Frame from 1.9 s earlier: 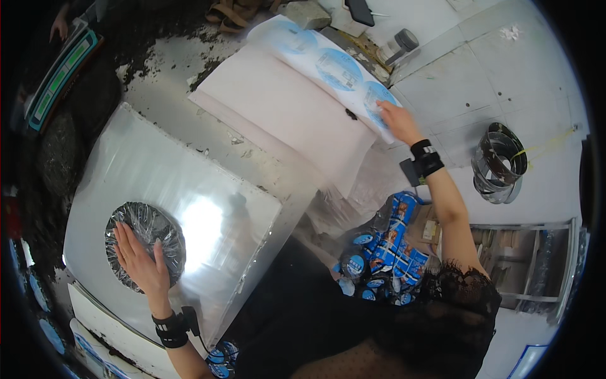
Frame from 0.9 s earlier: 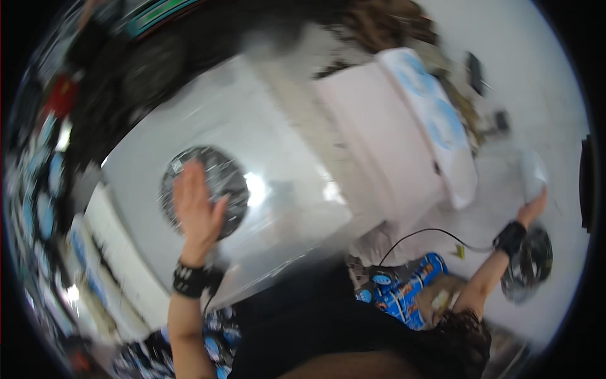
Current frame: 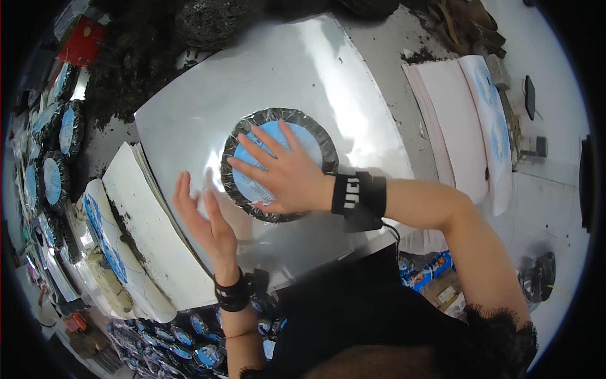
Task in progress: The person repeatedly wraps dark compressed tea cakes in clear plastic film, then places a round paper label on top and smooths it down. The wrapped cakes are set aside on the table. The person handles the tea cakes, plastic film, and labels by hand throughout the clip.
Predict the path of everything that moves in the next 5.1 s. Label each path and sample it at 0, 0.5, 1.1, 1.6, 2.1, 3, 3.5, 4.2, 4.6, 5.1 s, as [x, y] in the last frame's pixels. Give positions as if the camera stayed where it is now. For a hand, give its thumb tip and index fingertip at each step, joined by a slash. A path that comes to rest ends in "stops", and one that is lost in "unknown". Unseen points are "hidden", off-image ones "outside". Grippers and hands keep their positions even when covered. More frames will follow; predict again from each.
dark round tea cake: [279, 165] [98, 184] [29, 149] stops
dark round tea cake: [213, 19] [217, 6] [275, 179] [274, 166] [275, 164] [269, 168] [273, 163] [267, 169] [277, 166] [280, 161]
round blue paper label: [277, 163] [94, 184] [27, 149] stops
clear plastic film sheet: hidden [270, 160] [270, 160] [272, 160] [269, 155] [270, 179] [271, 174] [264, 172] [280, 159] [281, 157]
left hand: [211, 182]/[189, 164] [100, 230]/[104, 225] [252, 180]/[212, 160] [242, 280]/[238, 276] [285, 206]/[246, 179] [243, 223]/[244, 215] [172, 226]/[174, 217] [250, 274]/[244, 270] [276, 187]/[261, 169] [280, 191]/[261, 172]
right hand: [269, 206]/[247, 164] [241, 20]/[259, 17] [293, 185]/[302, 130] [267, 200]/[255, 146] [269, 197]/[263, 135] [270, 207]/[263, 143] [267, 207]/[262, 142] [275, 205]/[270, 143] [303, 254]/[284, 189] [328, 231]/[325, 196]

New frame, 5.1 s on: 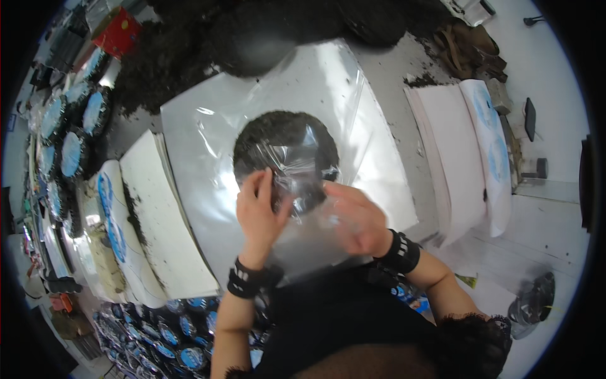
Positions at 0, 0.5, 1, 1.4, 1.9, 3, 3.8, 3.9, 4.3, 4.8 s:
dark round tea cake: [286, 161] [285, 159] [283, 165] [284, 164] [287, 156] [275, 158] [284, 160] [286, 156] [288, 161] [126, 160]
round blue paper label: [498, 162] [498, 162] [498, 162] [498, 162] [498, 162] [497, 155] [291, 146] [291, 151] [283, 157] [124, 161]
clear plastic film sheet: [289, 166] [285, 155] [280, 160] [284, 164] [287, 156] [281, 157] [284, 160] [286, 156] [288, 161] [126, 159]
left hand: [283, 193]/[268, 173] [292, 184]/[277, 166] [295, 189]/[270, 152] [288, 194]/[277, 175] [297, 167]/[281, 133] [293, 168]/[276, 133] [310, 173]/[299, 145] [310, 174]/[301, 147] [233, 166]/[215, 147] [116, 196]/[116, 194]
right hand: [324, 234]/[324, 200] [298, 178]/[298, 146] [289, 175]/[292, 155] [278, 184]/[279, 147] [279, 159]/[276, 127] [484, 163]/[493, 155] [319, 190]/[315, 147] [311, 190]/[302, 145] [268, 192]/[256, 150] [276, 41]/[296, 35]

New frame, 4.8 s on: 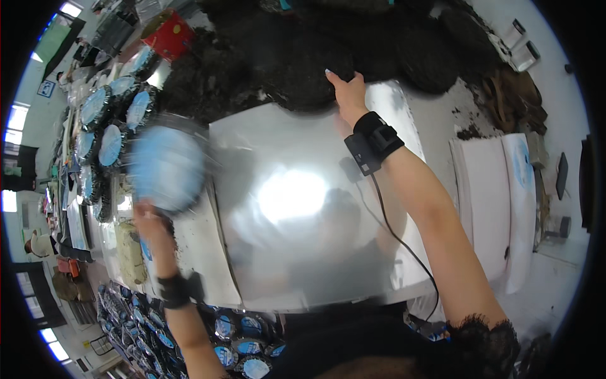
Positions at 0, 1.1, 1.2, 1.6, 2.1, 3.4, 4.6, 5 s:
dark round tea cake: [169, 166] [122, 146] stops
dark round tea cake: [305, 72] [322, 201] [322, 200] [326, 203] [326, 199] [331, 211] [329, 211] [326, 208]
round blue paper label: [167, 168] [119, 146] stops
round blue paper label: [522, 163] [522, 163] [522, 163] [522, 163] [522, 163] [522, 163] [528, 178] [330, 218]
clear plastic film sheet: [169, 166] [122, 147] stops
clear plastic film sheet: [312, 204] [321, 203] [320, 208] [325, 200] [321, 191] [320, 207] stops
left hand: [155, 201]/[154, 198] [265, 295]/[266, 289] [267, 291]/[261, 280] [319, 221]/[311, 202] [327, 233]/[309, 200] [342, 219]/[331, 180] [342, 211]/[334, 179] [341, 219]/[338, 192]
right hand: [332, 74]/[351, 69] [304, 242]/[311, 193] [305, 240]/[315, 191] [335, 292]/[343, 247] [331, 217]/[344, 190] [340, 211]/[346, 211] [523, 197]/[511, 174] [369, 237]/[368, 202]

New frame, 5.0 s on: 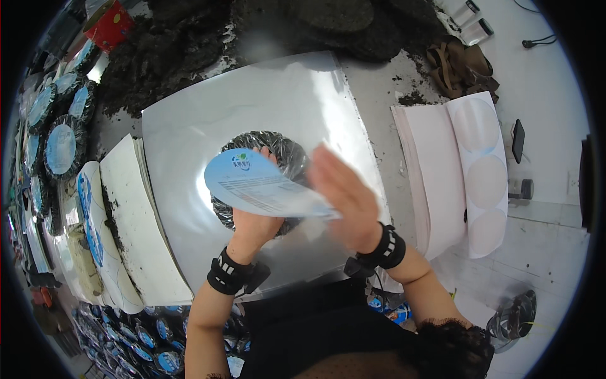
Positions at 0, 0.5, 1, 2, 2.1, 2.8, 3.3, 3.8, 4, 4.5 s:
dark round tea cake: [261, 183] [260, 181] [259, 185] [259, 185] [259, 186] [265, 189] [246, 177] [259, 175] stops
round blue paper label: [258, 185] [257, 180] [256, 186] [252, 183] [253, 183] [256, 187] [233, 176] [246, 173] stops
clear plastic film sheet: [261, 183] [260, 181] [259, 185] [259, 185] [259, 186] [265, 189] [246, 177] [259, 175] stops
white label backing sheet: [483, 175] [483, 175] [483, 175] [483, 175] [483, 175] [483, 175] [477, 170] [472, 171] [472, 170] [468, 167]
left hand: [280, 194]/[274, 166] [292, 207]/[290, 183] [283, 201]/[283, 181] [271, 209]/[270, 185] [260, 200]/[259, 176] [246, 191]/[228, 159] [224, 186]/[212, 153] [256, 199]/[243, 170] stops
right hand: [309, 207]/[302, 168] [298, 150]/[275, 131] [281, 157]/[264, 135] [263, 167]/[254, 136] [259, 175]/[251, 139] [249, 215]/[246, 178] [463, 151]/[465, 152] [461, 143]/[466, 144] [459, 143]/[464, 146] [456, 144]/[461, 147]

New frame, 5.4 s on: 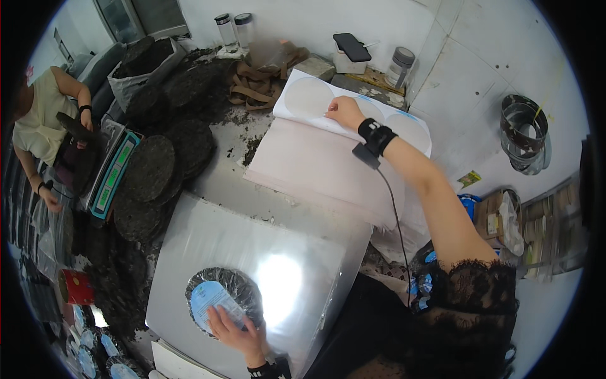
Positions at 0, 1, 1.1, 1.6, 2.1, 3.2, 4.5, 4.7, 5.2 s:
dark round tea cake: [224, 302] [213, 305] [213, 305] [213, 305] [213, 305] [190, 350] hidden hidden hidden
dark round tea cake: hidden hidden hidden hidden hidden [146, 190] [226, 303] stops
round blue paper label: [216, 307] [211, 307] [211, 307] [211, 307] [211, 307] [190, 352] hidden hidden hidden
clear plastic film sheet: [224, 302] [213, 305] [213, 305] [213, 305] [213, 305] [190, 350] hidden hidden hidden
small torn label strip: [329, 110] [227, 315] [218, 315] [213, 307] [216, 307] [208, 351] hidden hidden hidden
left hand: [242, 315]/[218, 307] [252, 314]/[257, 312] [251, 313]/[256, 313] [242, 310]/[244, 312] [241, 306]/[245, 311] [196, 375]/[190, 375] outside outside [239, 321]/[228, 314]
right hand: [327, 113]/[331, 112] [249, 299]/[239, 288] [241, 296]/[238, 292] [235, 290]/[235, 288] [235, 289]/[235, 286] [171, 202]/[178, 202] [251, 329]/[215, 303] [253, 325]/[217, 298] [275, 330]/[245, 304]

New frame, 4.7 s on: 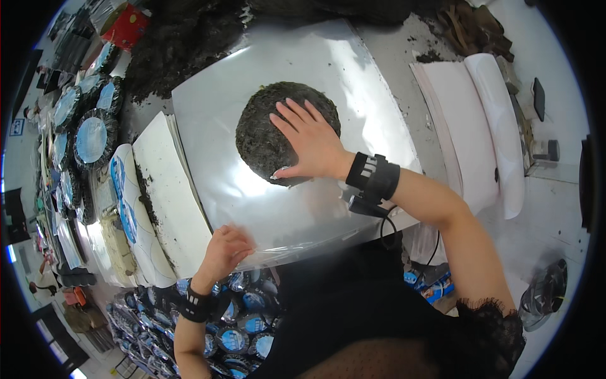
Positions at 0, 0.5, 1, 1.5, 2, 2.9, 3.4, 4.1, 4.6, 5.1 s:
dark round tea cake: [288, 133] [290, 135] [287, 135] [285, 132] [286, 135] [283, 136] [282, 136] [286, 139] [290, 134] [271, 153]
round blue paper label: hidden hidden hidden hidden hidden [518, 185] [514, 184] [386, 97] [276, 112] [266, 151]
clear plastic film sheet: [289, 147] [292, 138] [281, 122] [285, 136] [286, 135] [285, 136] [285, 135] [286, 139] [290, 136] [271, 153]
white label backing sheet: [502, 133] [502, 133] [502, 133] [502, 133] [502, 133] [465, 144] [467, 133] stops
left hand: [247, 256]/[245, 249] [279, 162]/[277, 146] [300, 167]/[270, 128] [300, 166]/[267, 118] [302, 152]/[276, 108] [288, 136]/[277, 106] [284, 135]/[274, 107] [298, 143]/[282, 115] [254, 145]/[250, 114] [226, 164]/[228, 163]
right hand: [284, 177]/[282, 123] [321, 203]/[329, 151] [295, 146]/[300, 127] [280, 140]/[281, 108] [278, 152]/[276, 125] [484, 183]/[491, 177] [507, 195]/[510, 191] [409, 122]/[415, 85] [279, 146]/[268, 107] [339, 50]/[343, 41]

